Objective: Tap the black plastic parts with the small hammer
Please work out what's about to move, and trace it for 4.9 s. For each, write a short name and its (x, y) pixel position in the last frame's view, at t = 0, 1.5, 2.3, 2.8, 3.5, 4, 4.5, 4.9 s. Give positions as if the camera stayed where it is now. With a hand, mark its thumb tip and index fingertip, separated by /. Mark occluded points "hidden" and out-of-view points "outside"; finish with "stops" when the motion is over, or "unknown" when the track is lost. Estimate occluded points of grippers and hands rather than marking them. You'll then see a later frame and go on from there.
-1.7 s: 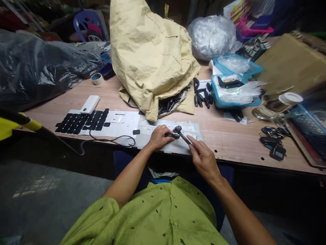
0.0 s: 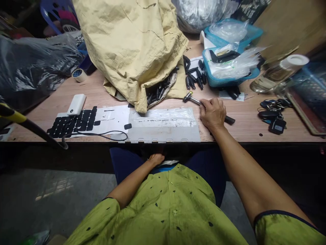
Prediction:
small hammer with black grip: (206, 108) (205, 112) (182, 129) (205, 112) stops
black plastic part: hidden hidden hidden hidden hidden (160, 99) (157, 104) (160, 123)
right hand: (200, 107)/(198, 102) (199, 109)/(197, 108) (183, 132)/(176, 125) (199, 109)/(197, 108) stops

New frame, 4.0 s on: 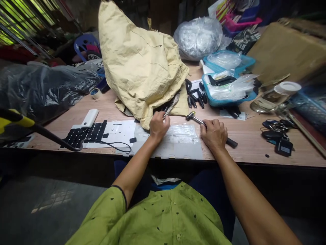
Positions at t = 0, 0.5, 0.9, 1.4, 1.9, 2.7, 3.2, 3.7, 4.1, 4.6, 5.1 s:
small hammer with black grip: (209, 128) (208, 127) (209, 127) (186, 143) (183, 144) (206, 126) (205, 126) (204, 127) (204, 127) (207, 129) (181, 147)
black plastic part: (165, 115) (161, 120) (164, 137) (167, 138) (167, 137) (176, 169) hidden hidden hidden hidden hidden
black plastic part: hidden hidden hidden hidden hidden hidden hidden (166, 106) (164, 118) (167, 138) (167, 136)
left hand: (167, 118)/(168, 117) (162, 122)/(160, 122) (165, 139)/(165, 137) (168, 140)/(167, 137) (168, 140)/(168, 137) (173, 171)/(174, 166) (172, 180)/(175, 175) (165, 109)/(164, 111) (165, 122)/(163, 121) (169, 140)/(168, 136) (170, 139)/(169, 138)
right hand: (202, 125)/(201, 123) (202, 125)/(200, 123) (203, 125)/(202, 123) (186, 142)/(181, 138) (182, 147)/(176, 140) (198, 123)/(197, 120) (198, 123)/(197, 120) (197, 123)/(195, 121) (197, 123)/(195, 121) (200, 127)/(197, 123) (181, 147)/(177, 142)

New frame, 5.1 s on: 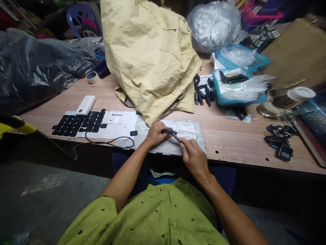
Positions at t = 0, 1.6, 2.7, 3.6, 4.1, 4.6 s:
small hammer with black grip: (183, 144) (211, 124) (209, 124) (212, 125) (187, 142) (197, 137)
left hand: (171, 135)/(170, 133) (169, 175)/(172, 171) (167, 102)/(169, 95) (172, 133)/(173, 130) stops
right hand: (183, 143)/(178, 138) (204, 120)/(203, 117) (203, 120)/(202, 118) (208, 125)/(205, 121) (187, 142)/(183, 136) (196, 137)/(191, 131)

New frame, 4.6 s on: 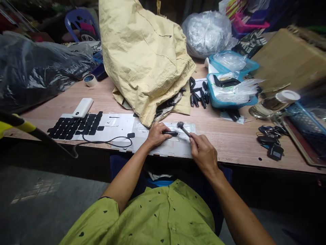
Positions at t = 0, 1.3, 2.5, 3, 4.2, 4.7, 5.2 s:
small hammer with black grip: (193, 139) (205, 125) (205, 125) (190, 139) (202, 126) stops
black plastic part: hidden hidden (167, 131) (169, 132) (168, 132) (169, 169) hidden
right hand: (192, 138)/(187, 133) (198, 122)/(197, 119) (198, 122)/(197, 120) (190, 138)/(185, 134) (196, 124)/(193, 121) stops

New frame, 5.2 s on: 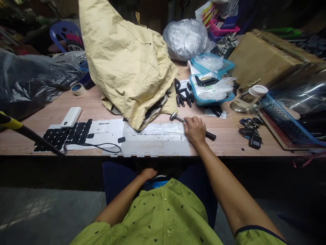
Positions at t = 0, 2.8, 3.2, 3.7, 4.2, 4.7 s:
small hammer with black grip: (191, 126) (191, 126) (190, 126) (190, 126) (192, 127) (177, 141)
black plastic part: hidden hidden hidden (147, 116) (160, 133) (162, 134)
left hand: (161, 172)/(161, 170) (165, 133)/(167, 129) (142, 113)/(146, 111) (143, 119)/(145, 119) (160, 135)/(161, 132) (162, 137)/(163, 133)
right hand: (184, 123)/(183, 120) (184, 124)/(183, 121) (185, 124)/(183, 121) (184, 123)/(183, 121) (186, 124)/(183, 121) (176, 142)/(171, 136)

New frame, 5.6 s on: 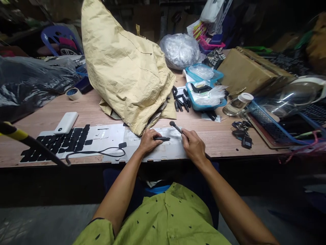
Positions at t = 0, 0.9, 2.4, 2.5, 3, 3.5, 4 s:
small hammer with black grip: (186, 136) (186, 132) (186, 131) (187, 132) (179, 146) (181, 146) (194, 134)
left hand: (161, 141)/(162, 138) (159, 178)/(162, 173) (164, 144)/(164, 140) stops
right hand: (183, 135)/(179, 130) (181, 129)/(179, 126) (181, 129)/(178, 126) (182, 129)/(179, 126) (178, 146)/(173, 142) (180, 147)/(175, 143) (188, 131)/(186, 127)

